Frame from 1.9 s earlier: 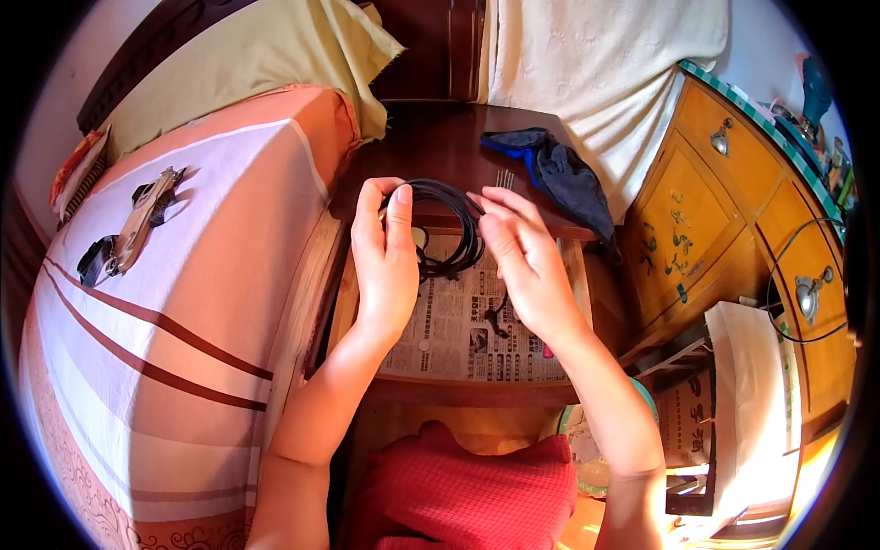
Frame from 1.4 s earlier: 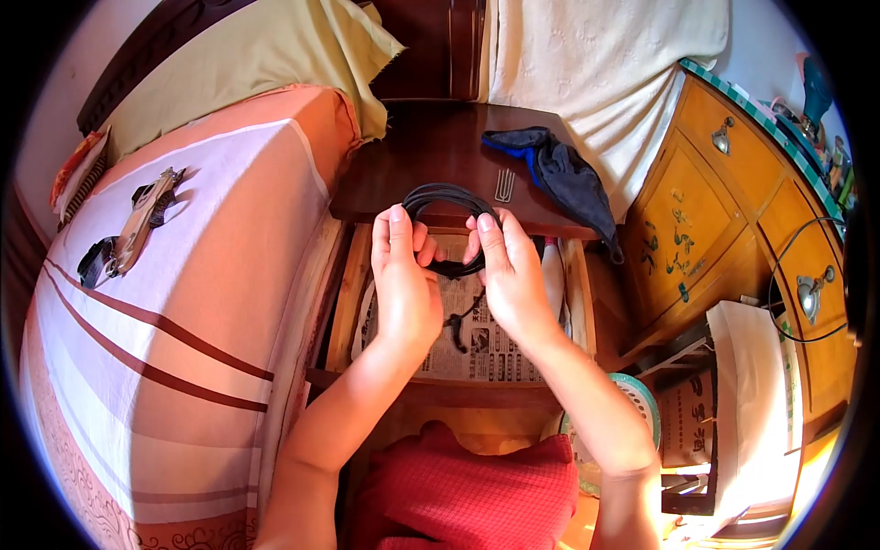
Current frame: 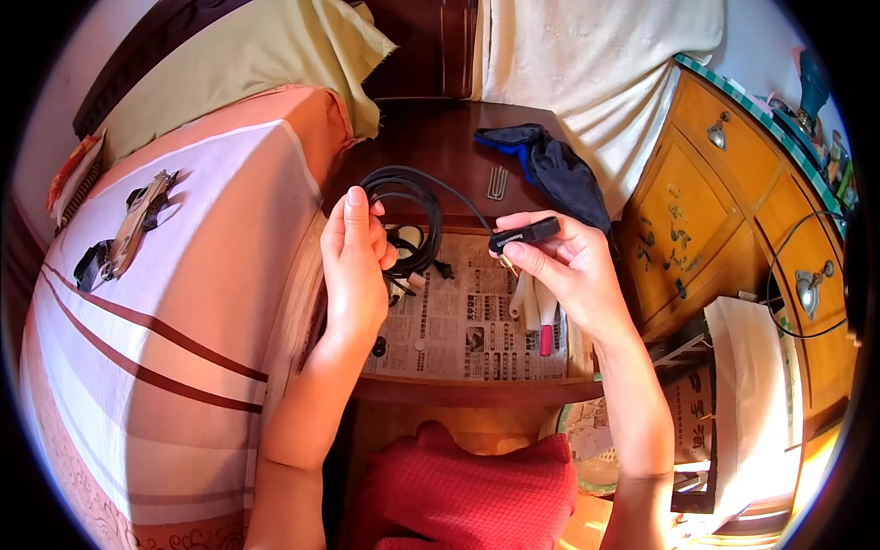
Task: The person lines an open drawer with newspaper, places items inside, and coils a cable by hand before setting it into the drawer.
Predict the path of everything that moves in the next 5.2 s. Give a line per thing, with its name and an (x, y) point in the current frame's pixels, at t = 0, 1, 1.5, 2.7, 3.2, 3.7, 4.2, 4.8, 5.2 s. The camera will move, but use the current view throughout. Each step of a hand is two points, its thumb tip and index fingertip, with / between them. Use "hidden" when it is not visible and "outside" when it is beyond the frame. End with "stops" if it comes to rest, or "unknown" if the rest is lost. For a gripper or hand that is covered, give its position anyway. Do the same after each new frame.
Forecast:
coiled black cable with strap: (404, 224) (433, 239) (421, 234) (438, 253) (437, 240) (434, 243) (433, 242) (435, 248) (415, 240)
left hand: (354, 187)/(380, 214) (410, 240)/(430, 242) (404, 239)/(417, 236) (393, 212)/(416, 235) (405, 217)/(428, 231) (408, 224)/(427, 235) (416, 229)/(426, 237) (407, 232)/(423, 240) (368, 213)/(400, 233)
right hand: (510, 250)/(503, 227) (475, 260)/(486, 251) (445, 291)/(447, 265) (506, 260)/(488, 249) (450, 301)/(451, 276) (452, 301)/(460, 285) (460, 310)/(461, 292) (446, 320)/(459, 298) (486, 290)/(498, 280)

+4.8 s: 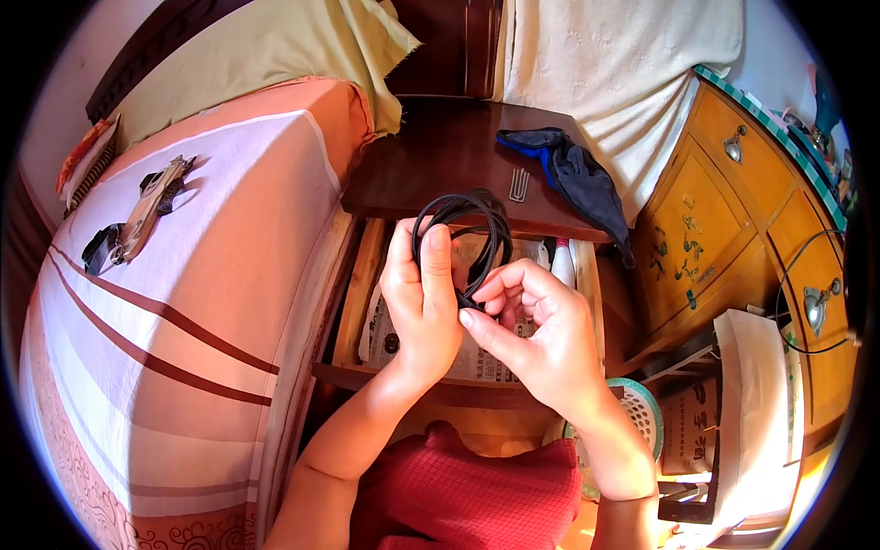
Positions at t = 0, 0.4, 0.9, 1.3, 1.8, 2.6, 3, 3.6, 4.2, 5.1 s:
coiled black cable with strap: (463, 246) (444, 238) (450, 243) (455, 246) (462, 250) (438, 247) (437, 251) (414, 243) (421, 233) (475, 254)
left hand: (437, 229)/(451, 238) (398, 208)/(428, 229) (388, 198)/(420, 226) (396, 202)/(424, 228) (412, 210)/(440, 238) (364, 202)/(408, 223) (363, 206)/(409, 222) (336, 210)/(375, 238) (362, 215)/(391, 237) (426, 239)/(455, 257)
right hand: (471, 319)/(485, 298) (512, 291)/(525, 282) (527, 285)/(525, 265) (520, 294)/(518, 275) (506, 292)/(519, 267) (545, 290)/(528, 253) (545, 259)/(524, 244) (553, 250)/(552, 236) (522, 278)/(535, 261) (497, 260)/(516, 185)

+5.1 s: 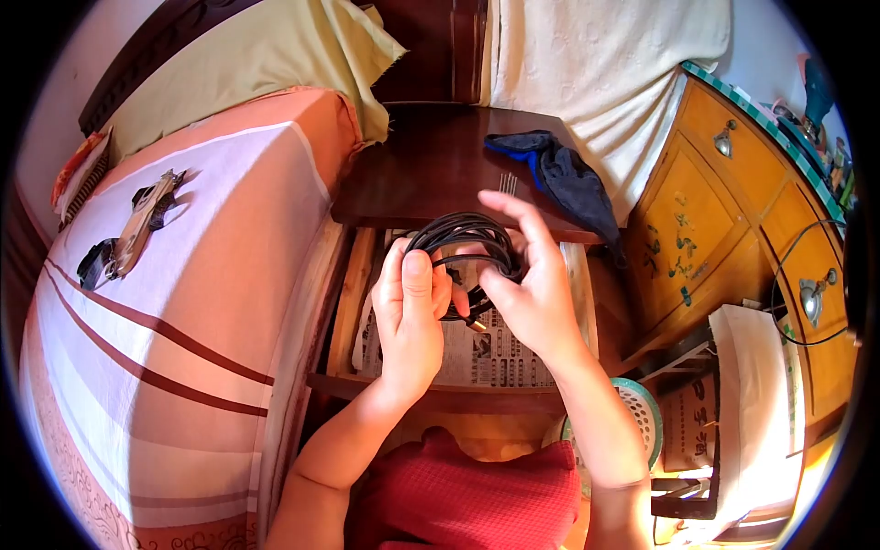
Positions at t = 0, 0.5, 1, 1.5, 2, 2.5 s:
coiled black cable with strap: (461, 261) (448, 261) (422, 250) (421, 248) (441, 263) (448, 266)
left hand: (411, 248)/(441, 265) (381, 220)/(410, 253) (357, 219)/(391, 241) (365, 240)/(397, 259) (406, 268)/(421, 288) (392, 234)/(427, 259)
right hand: (485, 266)/(501, 191) (512, 234)/(480, 222) (508, 247)/(508, 236) (467, 270)/(479, 252) (469, 267)/(485, 252) (480, 285)/(480, 264)

